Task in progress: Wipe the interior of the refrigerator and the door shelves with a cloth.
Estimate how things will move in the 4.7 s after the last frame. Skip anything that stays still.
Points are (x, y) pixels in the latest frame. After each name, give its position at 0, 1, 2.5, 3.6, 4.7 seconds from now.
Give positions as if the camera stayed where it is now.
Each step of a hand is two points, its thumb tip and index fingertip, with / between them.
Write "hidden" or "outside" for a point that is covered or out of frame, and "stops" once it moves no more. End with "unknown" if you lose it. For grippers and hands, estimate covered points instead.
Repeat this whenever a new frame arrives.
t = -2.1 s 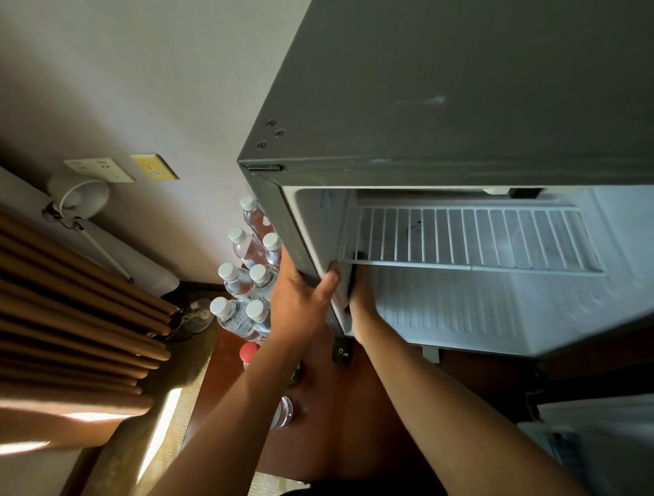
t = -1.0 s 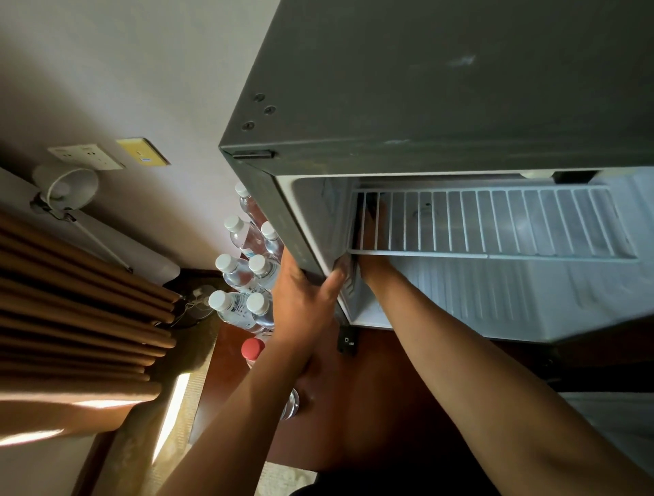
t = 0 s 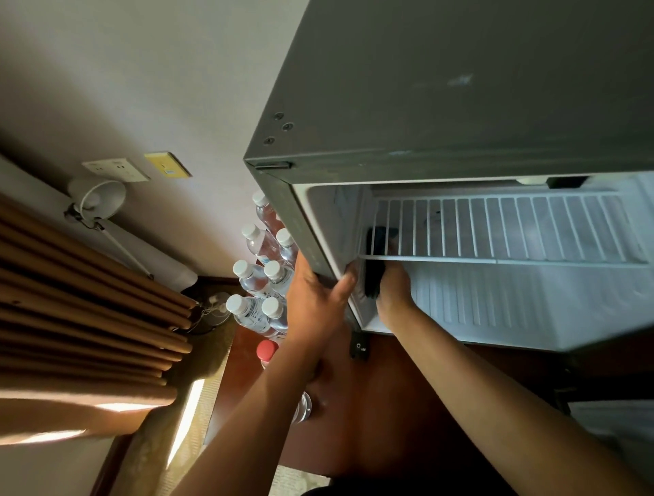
blue cleaning cloth: (376, 260) (376, 265) (403, 300) (393, 266) (396, 260)
left hand: (353, 269)/(331, 245) (356, 268)/(332, 243) (377, 408)/(370, 376) stops
right hand: (384, 245)/(365, 249) (374, 248)/(358, 258) (397, 313)/(395, 296) (382, 276)/(381, 252) (385, 270)/(384, 248)

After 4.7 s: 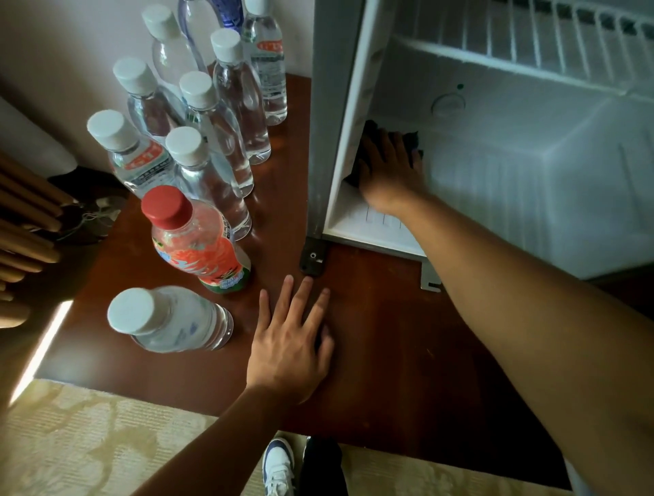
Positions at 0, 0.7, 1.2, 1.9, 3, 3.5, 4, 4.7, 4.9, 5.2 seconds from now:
blue cleaning cloth: (380, 151) (375, 171) (389, 190) (393, 146) (395, 147) (386, 210) (390, 181) (424, 224) (424, 221) (435, 194)
left hand: (325, 332)/(323, 292) (323, 328)/(320, 290) (324, 328)/(320, 291) (324, 327)/(321, 290) (325, 326)/(321, 290) (325, 328)/(320, 291) (326, 327)/(321, 290) (366, 309)/(365, 280) (371, 299)/(368, 270) (373, 298)/(370, 270)
right hand: (363, 161)/(367, 132) (359, 181)/(364, 153) (373, 198)/(377, 167) (380, 154)/(385, 125) (381, 155)/(387, 126) (369, 218)/(377, 185) (372, 189)/(380, 156) (405, 229)/(410, 195) (407, 226)/(412, 192) (415, 201)/(422, 170)

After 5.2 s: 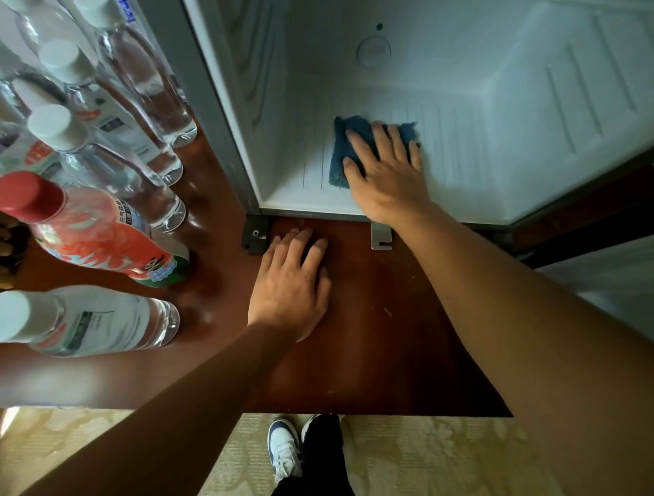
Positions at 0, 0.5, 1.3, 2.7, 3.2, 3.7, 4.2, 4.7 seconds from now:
blue cleaning cloth: (372, 152) (366, 158) (366, 112) (387, 154) (384, 171) (387, 151) (385, 109) (386, 145)
right hand: (352, 163)/(356, 129) (342, 168)/(353, 132) (344, 123)/(354, 89) (361, 162)/(375, 129) (358, 181)/(374, 145) (361, 160)/(375, 126) (362, 118)/(376, 87) (362, 152)/(376, 120)

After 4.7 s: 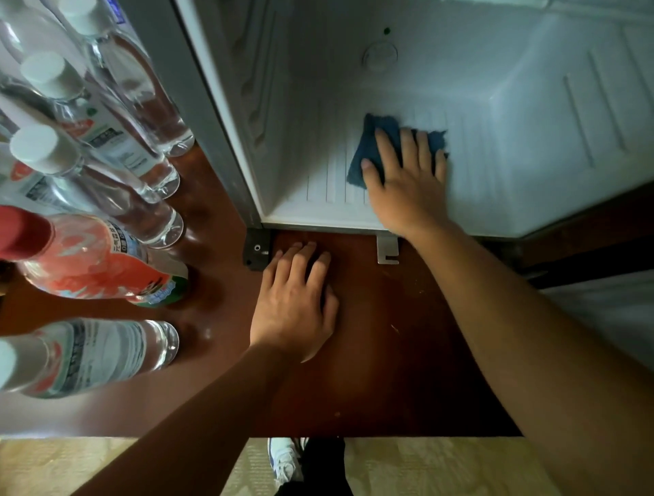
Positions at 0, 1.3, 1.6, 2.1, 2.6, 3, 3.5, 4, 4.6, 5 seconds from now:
blue cleaning cloth: (393, 154) (422, 165) (423, 178) (423, 131) (422, 116) (425, 151) (439, 191) (453, 160) (471, 206) (466, 187)
right hand: (369, 162)/(383, 128) (396, 174)/(413, 140) (397, 187)/(414, 153) (400, 141)/(415, 109) (400, 124)/(414, 92) (400, 159)/(415, 127) (413, 197)/(437, 164) (428, 162)/(452, 133) (442, 202)/(488, 189) (431, 182)/(468, 157)

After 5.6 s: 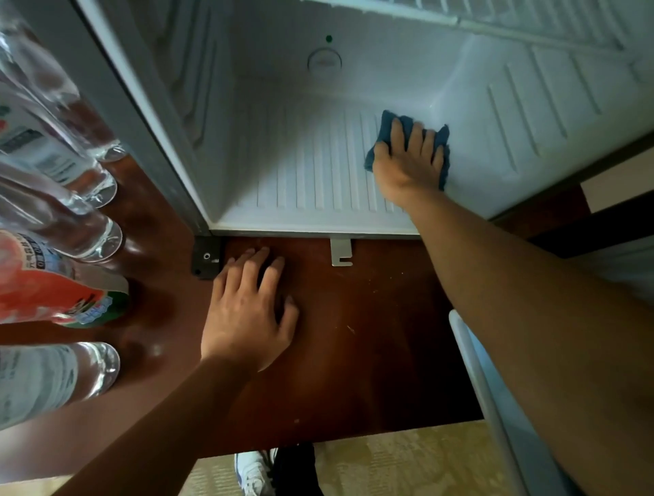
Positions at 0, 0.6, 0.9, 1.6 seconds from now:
blue cleaning cloth: (409, 150) (408, 150) (405, 135) (305, 133)
right hand: (386, 143)/(402, 116) (382, 146)/(396, 117) (381, 126)/(400, 104) (267, 135)/(281, 103)

